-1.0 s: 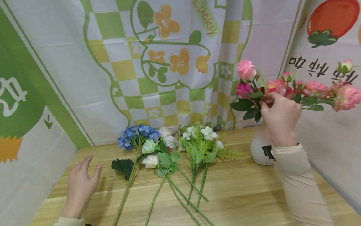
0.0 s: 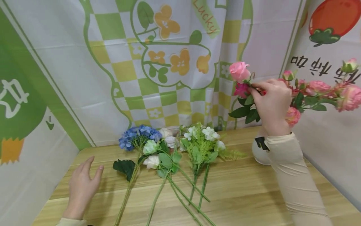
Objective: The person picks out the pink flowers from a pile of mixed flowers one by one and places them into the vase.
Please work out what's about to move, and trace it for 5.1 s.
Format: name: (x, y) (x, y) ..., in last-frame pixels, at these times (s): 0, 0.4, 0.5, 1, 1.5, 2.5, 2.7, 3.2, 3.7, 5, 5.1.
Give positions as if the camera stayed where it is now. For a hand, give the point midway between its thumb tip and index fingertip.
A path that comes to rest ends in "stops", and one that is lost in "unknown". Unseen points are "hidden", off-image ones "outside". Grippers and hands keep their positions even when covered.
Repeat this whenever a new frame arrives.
large light pink rose: (240, 72) (271, 66) (276, 66) (287, 74) (284, 77) (276, 82) stops
white flower sprig with green foliage: (200, 145) (200, 145) (200, 145) (200, 145) (200, 145) (200, 145) (200, 145) (200, 145) (200, 145) (190, 139) (188, 138)
left hand: (95, 159) (96, 160) (96, 160) (96, 160) (95, 160) (106, 154) (118, 147) (144, 137) (180, 141) (196, 149) (195, 148)
right hand: (246, 85) (264, 84) (268, 85) (275, 96) (275, 100) (275, 93) (271, 95) (229, 114) (222, 132) (225, 131) (225, 131)

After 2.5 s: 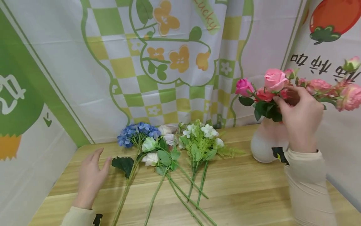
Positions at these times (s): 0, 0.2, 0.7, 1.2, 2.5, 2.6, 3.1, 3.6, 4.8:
white flower sprig with green foliage: (199, 143) (199, 143) (199, 143) (199, 143) (189, 137) (187, 135) (188, 135) (187, 139) (187, 139)
left hand: (105, 151) (116, 145) (142, 134) (179, 138) (195, 146) (193, 145) (199, 142) (204, 135) (204, 131)
right hand: (275, 91) (271, 93) (229, 112) (221, 130) stops

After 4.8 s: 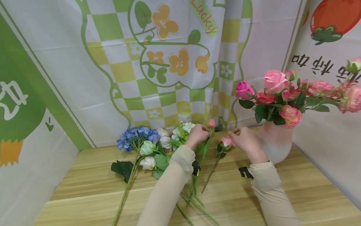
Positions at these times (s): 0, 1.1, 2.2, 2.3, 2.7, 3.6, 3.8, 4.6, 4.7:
pink tulip: (211, 125) (183, 104) (154, 115) (155, 116) (163, 117) (169, 119) (170, 119) (178, 114) (182, 113)
left hand: (204, 134) (180, 116) (163, 120) (164, 120) (171, 120) (178, 122) (178, 122) (158, 120) (154, 120)
right hand: (224, 132) (220, 130) (191, 125) (191, 124) (186, 125) (185, 128) (186, 128) (196, 121) (199, 119)

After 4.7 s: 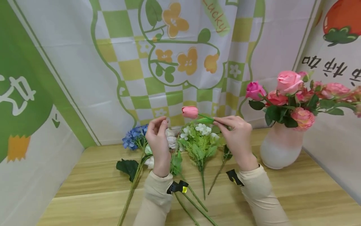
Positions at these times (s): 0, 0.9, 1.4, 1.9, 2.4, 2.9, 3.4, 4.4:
pink tulip: (191, 112) (209, 81) (204, 71) (198, 68) (199, 74) (201, 72) (214, 67) (256, 49)
left hand: (162, 119) (141, 125) (127, 129) (123, 130) stops
right hand: (209, 119) (233, 89) (230, 79) (228, 76) (231, 79) (232, 78) (241, 78) (268, 75)

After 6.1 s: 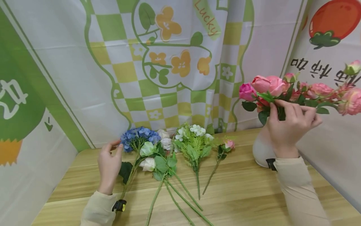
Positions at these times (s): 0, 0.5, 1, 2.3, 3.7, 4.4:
pink tulip: (261, 85) (260, 87) (264, 90) (260, 101) (264, 103) (261, 103)
left hand: (118, 142) (116, 146) (108, 149) (99, 154) (98, 153) (123, 143)
right hand: (269, 101) (269, 104) (270, 107) (260, 105) (267, 109) (257, 117)

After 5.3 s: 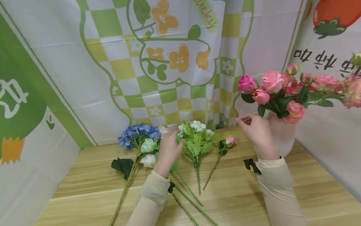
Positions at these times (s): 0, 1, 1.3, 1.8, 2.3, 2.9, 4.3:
small pink rose with short stem: (228, 143) (228, 143) (230, 142) (231, 146) (234, 146) (227, 127) (167, 117)
left hand: (178, 134) (213, 143) (218, 143) (218, 146) (220, 150) (219, 137) (174, 126)
right hand: (231, 119) (229, 121) (230, 121) (230, 121) (230, 121) (231, 117) (220, 113)

